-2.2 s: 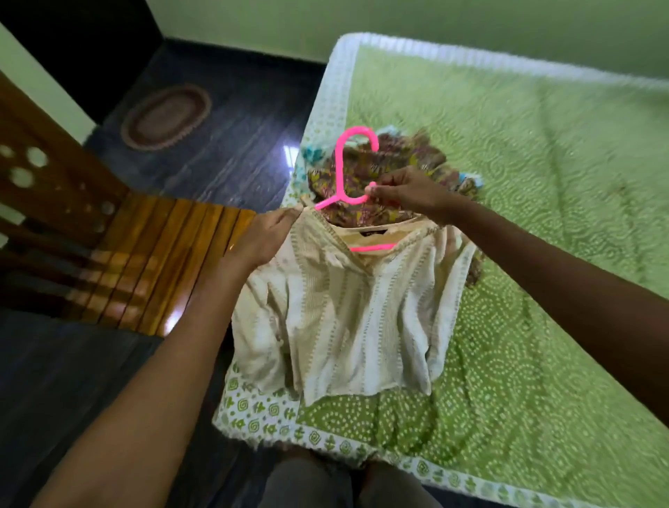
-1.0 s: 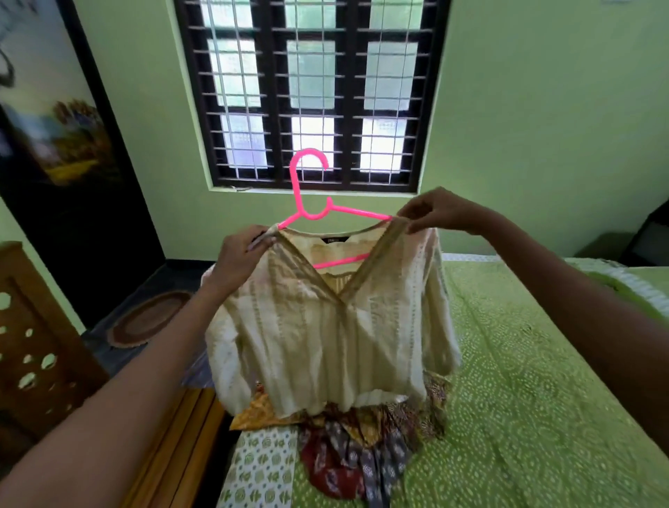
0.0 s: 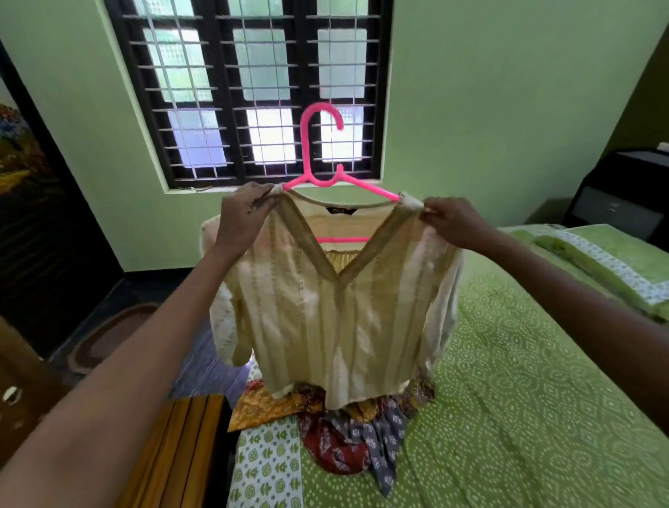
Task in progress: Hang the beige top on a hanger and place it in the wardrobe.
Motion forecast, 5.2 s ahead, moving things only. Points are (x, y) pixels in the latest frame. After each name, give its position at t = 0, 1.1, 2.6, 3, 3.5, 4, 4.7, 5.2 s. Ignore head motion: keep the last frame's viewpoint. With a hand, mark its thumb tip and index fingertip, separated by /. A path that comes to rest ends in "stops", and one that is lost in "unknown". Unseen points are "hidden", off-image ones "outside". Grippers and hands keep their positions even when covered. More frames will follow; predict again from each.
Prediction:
beige striped top: (337, 304) (613, 411) hidden hidden hidden hidden hidden hidden
pink plastic hanger: (317, 181) (605, 249) hidden hidden hidden hidden hidden hidden
left hand: (276, 200)/(275, 190) (555, 250)/(554, 244) unknown
right hand: (429, 216)/(430, 219) outside unknown

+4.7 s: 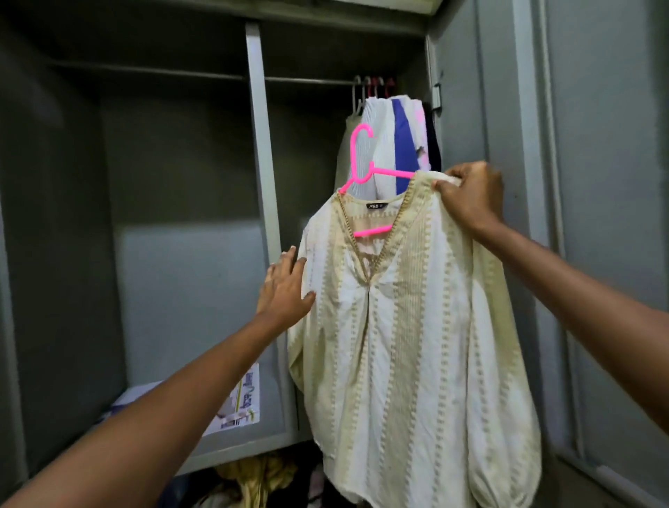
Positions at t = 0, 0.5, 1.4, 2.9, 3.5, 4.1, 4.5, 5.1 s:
beige striped top: (408, 346) (385, 266) (370, 218) (379, 214) (366, 219) (354, 212) (351, 211) (367, 226)
pink plastic hanger: (359, 179) (341, 142) (324, 125) (339, 117) (339, 126) (339, 126) (339, 126) hidden
left hand: (316, 287)/(302, 252) (292, 190)/(279, 157) (289, 156)/(276, 140) (286, 157)/(277, 151) (339, 234)/(333, 234) (370, 288)/(351, 283) (362, 296)/(354, 291) (387, 345)/(367, 324)
right hand: (436, 178)/(441, 179) (395, 129)/(395, 124) (357, 100)/(359, 96) (377, 96)/(379, 92) (374, 158)/(389, 148) (369, 262)/(394, 247) (376, 289)/(386, 280) (398, 339)/(408, 327)

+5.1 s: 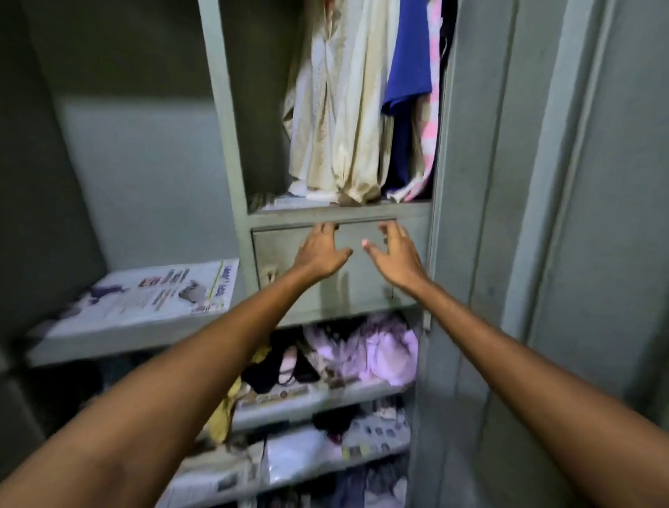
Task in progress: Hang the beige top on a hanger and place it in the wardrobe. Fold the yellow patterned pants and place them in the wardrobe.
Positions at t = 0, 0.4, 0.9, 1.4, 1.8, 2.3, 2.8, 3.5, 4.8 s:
left hand: (350, 253)/(333, 230) (376, 400)/(357, 381) outside outside unknown
right hand: (363, 248)/(378, 236) (392, 380)/(395, 391) outside outside unknown

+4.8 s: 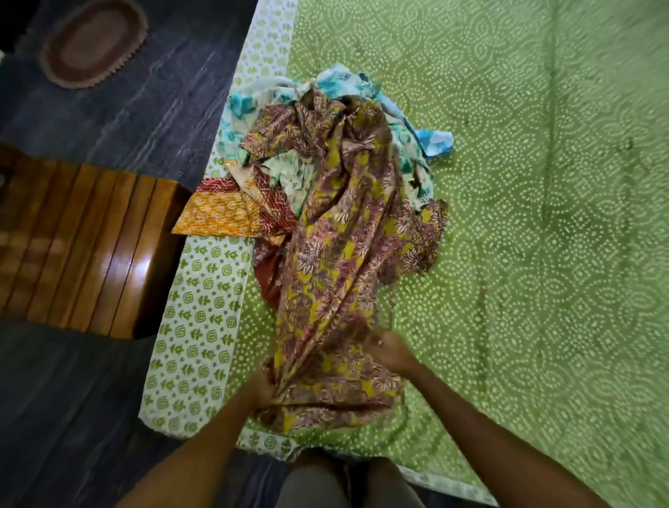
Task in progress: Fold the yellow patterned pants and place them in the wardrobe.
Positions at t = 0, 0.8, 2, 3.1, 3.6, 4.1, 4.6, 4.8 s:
yellow and brown floral patterned garment: (337, 262) (320, 312) (304, 351) (351, 191) (377, 241) (388, 226) (428, 233) (452, 223)
left hand: (278, 383)/(275, 377) (304, 264)/(287, 255) (233, 366)/(240, 372) outside outside outside/(166, 28) (233, 45)/(255, 69) outside
right hand: (360, 339)/(366, 339) (307, 377)/(314, 372) (316, 343)/(317, 353) (496, 200)/(434, 244) outside unknown

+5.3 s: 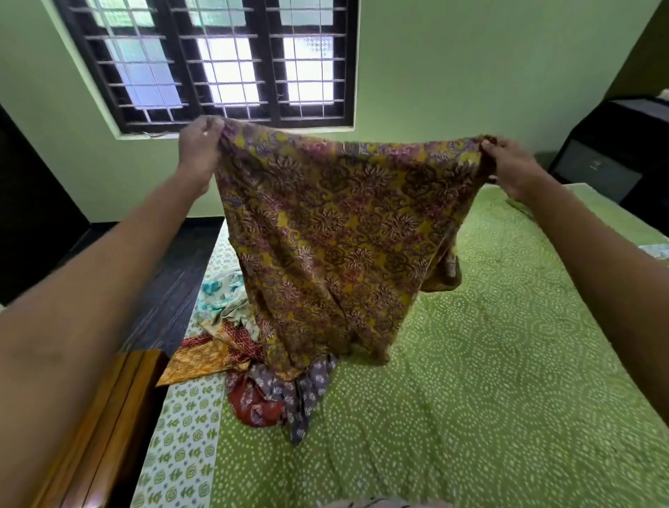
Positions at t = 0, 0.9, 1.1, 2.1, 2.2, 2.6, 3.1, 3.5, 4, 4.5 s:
yellow and brown floral patterned garment: (340, 241) (330, 340) (327, 291) (313, 236) (314, 240) (288, 238) (296, 239) (314, 255) (297, 267) (292, 272)
left hand: (221, 120)/(229, 130) (228, 284)/(231, 292) (210, 210)/(213, 219) (198, 132)/(189, 123) (196, 148)/(196, 134) (158, 136)/(163, 134) (268, 97)/(271, 98) (300, 128)/(300, 128) (296, 131)/(301, 123) (271, 133)/(277, 125)
right hand: (481, 142)/(473, 145) (419, 270)/(415, 270) (423, 197)/(422, 198) (438, 132)/(437, 121) (434, 137)/(439, 116) (357, 145)/(351, 147) (306, 99)/(288, 91) (303, 121)/(293, 120) (306, 168)/(306, 161) (278, 198)/(282, 190)

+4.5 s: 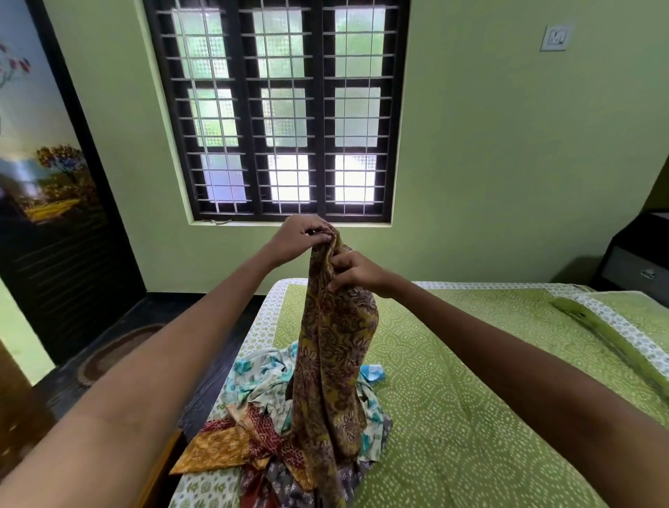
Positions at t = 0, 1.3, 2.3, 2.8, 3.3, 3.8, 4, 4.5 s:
yellow and brown floral patterned garment: (332, 361) (352, 364) (418, 352) (513, 409) (569, 422) (622, 322) (631, 322) (603, 451)
left hand: (327, 237)/(332, 231) (305, 263)/(305, 256) (386, 249)/(380, 245) (495, 276)/(495, 272) (562, 283)/(554, 277) (609, 243)/(605, 243) (613, 265)/(606, 261) (551, 484)/(550, 479)
right hand: (327, 292)/(331, 284) (409, 262)/(410, 258) (507, 254)/(514, 253) outside outside outside outside outside

